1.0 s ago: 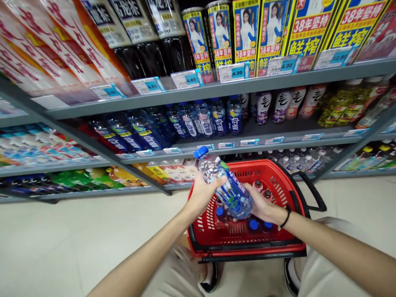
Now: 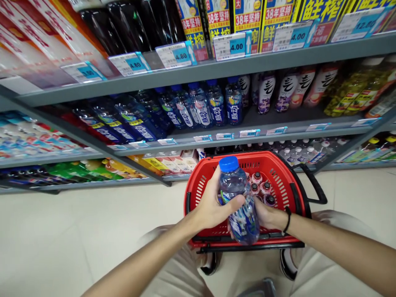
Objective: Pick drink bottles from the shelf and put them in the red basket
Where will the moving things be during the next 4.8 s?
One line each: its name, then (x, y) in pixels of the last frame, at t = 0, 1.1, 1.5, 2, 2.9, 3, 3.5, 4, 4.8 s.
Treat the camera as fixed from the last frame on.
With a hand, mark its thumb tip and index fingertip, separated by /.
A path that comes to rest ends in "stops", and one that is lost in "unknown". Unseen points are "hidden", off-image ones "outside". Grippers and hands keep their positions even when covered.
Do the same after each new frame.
left hand: (246, 198)/(239, 173) (243, 188)/(236, 173) (243, 191)/(235, 173) (243, 192)/(236, 175) (242, 196)/(236, 176) (241, 197)/(237, 177) (241, 199)/(237, 177) (240, 197)/(236, 176) (241, 195)/(236, 176)
right hand: (239, 188)/(224, 200) (238, 187)/(226, 189) (237, 186)/(226, 189) (238, 185)/(225, 190) (237, 186)/(223, 185) stops

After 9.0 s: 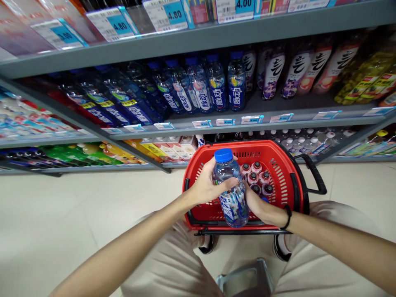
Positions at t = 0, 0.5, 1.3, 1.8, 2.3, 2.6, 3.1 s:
blue-capped drink bottle with colorful blue label: (230, 190) (231, 189) (231, 189) (230, 189) (231, 189) (226, 182) (224, 164)
left hand: (237, 181)/(235, 161) (234, 180)/(236, 159) (237, 183)/(237, 161) (237, 187)/(236, 162) (238, 179)/(236, 160) (224, 159)/(223, 151) (201, 137)/(214, 143)
right hand: (236, 174)/(224, 175) (237, 174)/(224, 175) (237, 175)/(225, 173) (237, 173)/(222, 174) (237, 176)/(227, 174) (236, 175)/(222, 185) (236, 187)/(245, 164)

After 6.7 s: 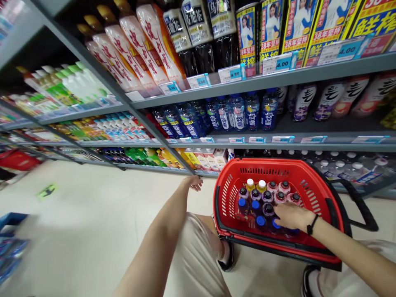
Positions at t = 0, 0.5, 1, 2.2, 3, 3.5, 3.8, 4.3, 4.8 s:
blue-capped drink bottle with white and pink label: (238, 112) (238, 112) (238, 112) (239, 113) (254, 183) (265, 194) (260, 185) (271, 199) (267, 199)
left hand: (206, 180)/(203, 183) (215, 173)/(210, 177) (222, 161)/(218, 163) (247, 114)/(238, 108) (250, 160)/(251, 154) (266, 183)/(265, 163) (267, 177)/(261, 161) (275, 192)/(271, 169) (271, 197)/(267, 170)
right hand: (278, 220)/(279, 215) (277, 220)/(279, 216) (276, 221)/(277, 215) (274, 218)/(275, 213) (265, 178)/(247, 194) (267, 189)/(256, 223) (266, 183)/(249, 197) (273, 184)/(257, 221) (268, 188)/(252, 215)

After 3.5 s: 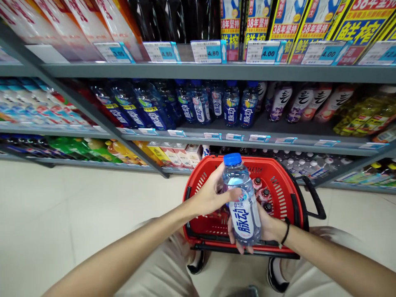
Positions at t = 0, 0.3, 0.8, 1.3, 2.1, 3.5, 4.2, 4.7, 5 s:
blue-capped drink bottle with white and pink label: (241, 200) (236, 190) (246, 207) (242, 207) stops
left hand: (244, 192)/(243, 167) (245, 183)/(239, 164) (253, 201)/(249, 173) (248, 207)/(244, 174) (248, 204)/(244, 172) (244, 210)/(244, 174) stops
right hand: (243, 193)/(229, 231) (242, 186)/(224, 202) (250, 189)/(231, 231) (244, 193)/(226, 223) (243, 194)/(226, 217) (244, 196)/(223, 214) (246, 195)/(222, 209) stops

